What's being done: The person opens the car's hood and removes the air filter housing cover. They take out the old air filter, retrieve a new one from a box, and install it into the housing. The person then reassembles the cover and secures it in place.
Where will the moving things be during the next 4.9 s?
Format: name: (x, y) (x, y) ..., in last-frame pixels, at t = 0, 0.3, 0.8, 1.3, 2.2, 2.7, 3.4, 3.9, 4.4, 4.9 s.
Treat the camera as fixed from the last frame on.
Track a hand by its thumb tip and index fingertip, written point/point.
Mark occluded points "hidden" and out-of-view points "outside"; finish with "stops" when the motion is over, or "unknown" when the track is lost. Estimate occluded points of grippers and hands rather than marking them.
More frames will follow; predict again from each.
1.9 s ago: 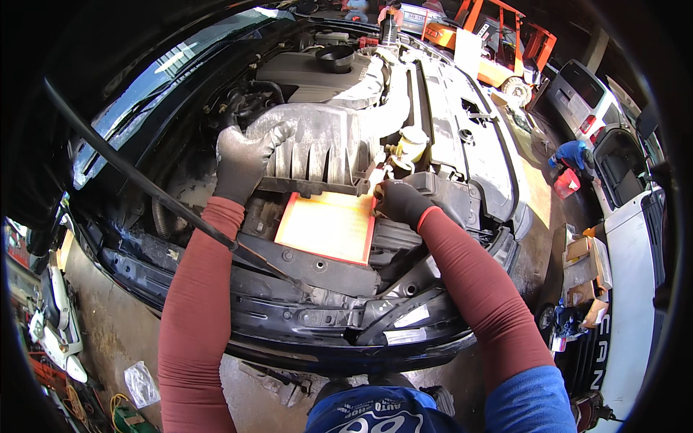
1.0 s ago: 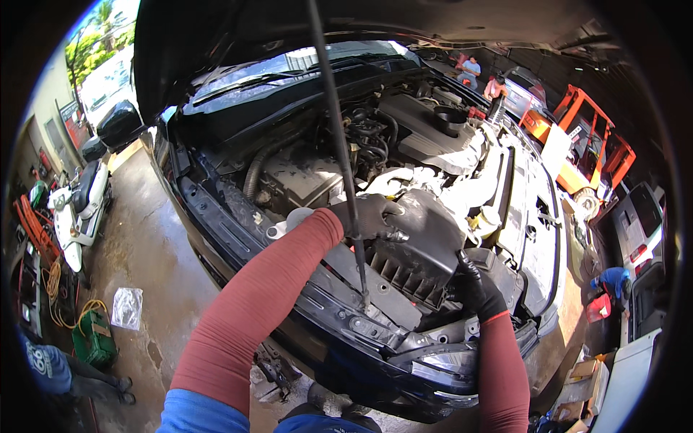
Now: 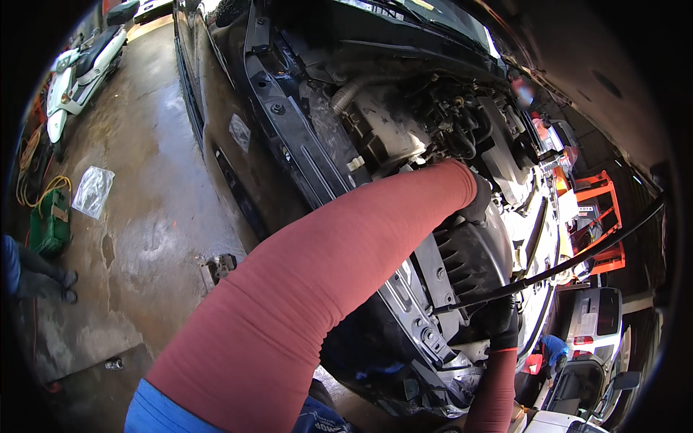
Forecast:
black plastic air filter housing cover: (478, 255) (479, 254) (471, 249) (471, 248) (469, 253) (465, 242) (465, 242) (470, 251) (475, 250) (467, 247)
left hand: (475, 221)/(470, 204) (481, 226)/(475, 202) (467, 233)/(461, 211) (456, 226)/(457, 214) (493, 241)/(488, 214) (492, 237)/(490, 214) (491, 230)/(482, 212) (485, 236)/(480, 216) (503, 261)/(500, 239) (503, 247)/(494, 242)
right hand: (508, 290)/(490, 281) (509, 289)/(493, 290) (493, 288)/(480, 290) (490, 290)/(480, 282) (499, 279)/(477, 286) (491, 282)/(481, 276) (490, 274)/(471, 273) (494, 277)/(479, 265) (509, 287)/(486, 274) (495, 293)/(476, 285)

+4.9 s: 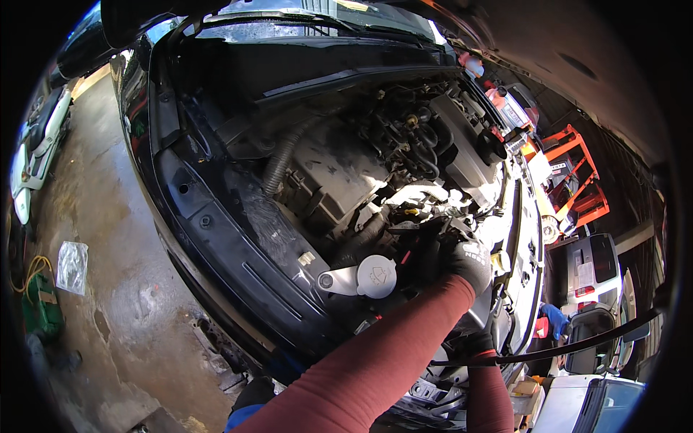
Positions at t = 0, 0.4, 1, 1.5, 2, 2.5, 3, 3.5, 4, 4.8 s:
black plastic air filter housing cover: (446, 266) (446, 267) (449, 274) (451, 279) (445, 276) (438, 267) (446, 284) (444, 280) (439, 278) (447, 277)
left hand: (482, 262)/(472, 257) (480, 265)/(469, 244) (484, 256)/(464, 233) (474, 266)/(459, 237) (479, 262)/(462, 231) (468, 254)/(451, 232) (472, 267)/(461, 244) (476, 265)/(464, 237) (462, 266)/(458, 234) (374, 241)/(381, 190)
right hand: (482, 304)/(462, 297) (482, 295)/(461, 288) (483, 284)/(462, 277) (471, 300)/(466, 285) (485, 290)/(463, 284) (481, 283)/(455, 285) (485, 294)/(465, 285) (461, 309)/(468, 287) (477, 294)/(460, 304) (484, 287)/(478, 304)

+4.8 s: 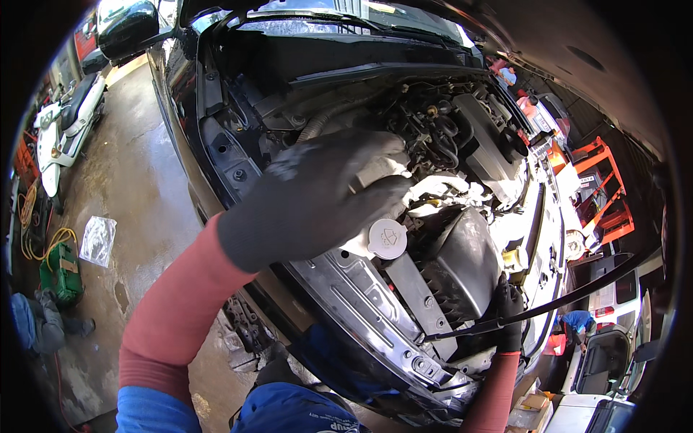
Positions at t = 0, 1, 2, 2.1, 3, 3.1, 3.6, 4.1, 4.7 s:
black plastic air filter housing cover: (463, 265) (480, 284) (469, 275) (466, 276) (444, 251) (449, 260) (464, 277) (455, 275) (463, 278)
left hand: (382, 194)/(390, 150) (493, 284)/(490, 252) (456, 303)/(476, 263) (478, 295)/(475, 258) (486, 267)/(483, 246) (491, 262)/(486, 239) (476, 277)/(483, 244) (474, 275)/(479, 240) (491, 277)/(483, 250)
right hand: (500, 279)/(492, 296) (522, 366)/(520, 356) (510, 332)/(505, 319) (494, 332)/(490, 323) (500, 284)/(494, 281) (482, 295)/(476, 292) (448, 316)/(441, 307) (441, 323)/(435, 320) (461, 298)/(453, 295)

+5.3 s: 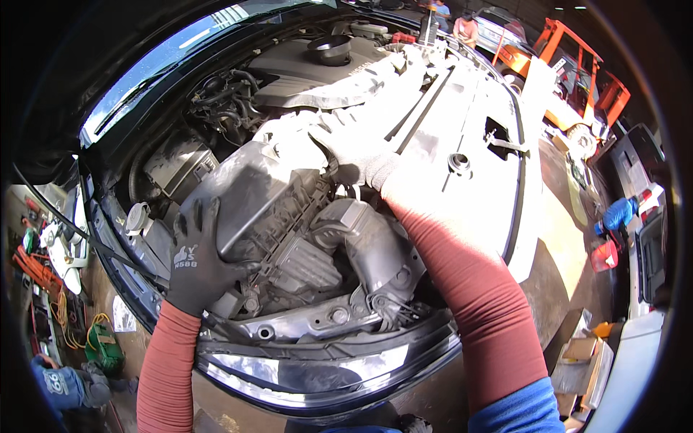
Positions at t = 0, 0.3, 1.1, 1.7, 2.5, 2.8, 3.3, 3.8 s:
black plastic air filter housing cover: (258, 204) (252, 193) (255, 196) (234, 203) (300, 199) (288, 200) (307, 205) (323, 206)
left hand: (246, 261)/(214, 199) (240, 247)/(200, 198) (247, 253)/(216, 195) (245, 262)/(218, 211) (91, 280)/(91, 260) (98, 249)/(100, 234) (94, 240)/(96, 227) (98, 241)/(100, 225)
right hand: (332, 163)/(314, 128) (323, 155)/(313, 129) (325, 147)/(309, 123) (269, 187)/(286, 189) (289, 214)/(318, 200) (286, 228)/(303, 186) (263, 146)/(268, 134) (277, 142)/(278, 128)

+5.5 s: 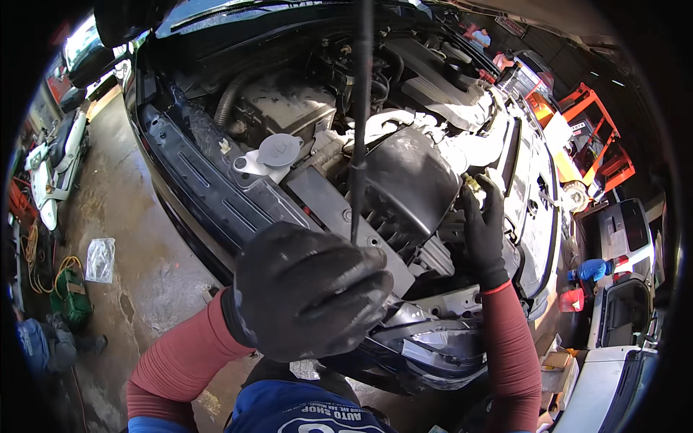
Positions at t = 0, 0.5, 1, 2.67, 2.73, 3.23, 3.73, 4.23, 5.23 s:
black plastic air filter housing cover: (406, 186) (406, 186) (406, 186) (404, 180) (404, 178) (402, 182) (401, 196) (389, 175) (405, 186)
right hand: (463, 196)/(475, 179) (558, 416)/(564, 411) (550, 365)/(552, 360) (446, 185)/(444, 184) (446, 185)/(443, 184) (443, 179)/(439, 176) (463, 183)/(456, 174) (405, 210)/(395, 193) (443, 197)/(418, 187)

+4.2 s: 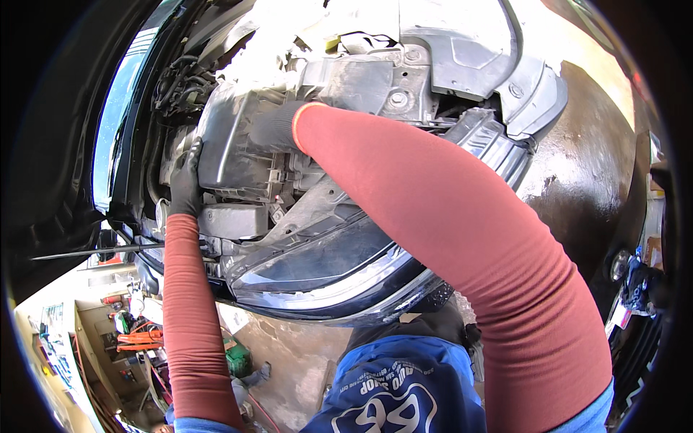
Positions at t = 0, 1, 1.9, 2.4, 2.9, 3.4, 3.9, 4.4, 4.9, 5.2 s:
black plastic air filter housing cover: (240, 135) (244, 137) (236, 135) (236, 135) (236, 133) (244, 135) (255, 136) stops
left hand: (196, 145)/(197, 143) (214, 144)/(199, 138) (213, 162)/(188, 151) (209, 160)/(183, 147) (214, 159)/(184, 147) (234, 158)/(199, 143) (227, 125)/(209, 130) (219, 122)/(206, 129) (228, 126)/(214, 127) (235, 127)/(208, 119)
right hand: (262, 150)/(254, 142) (233, 130)/(257, 120) (269, 152)/(274, 145) (291, 156)/(287, 133) (296, 145)/(300, 138) (248, 140)/(276, 149) (252, 133)/(274, 144) (262, 138)/(302, 132) (228, 141)/(273, 120) (238, 133)/(282, 116)

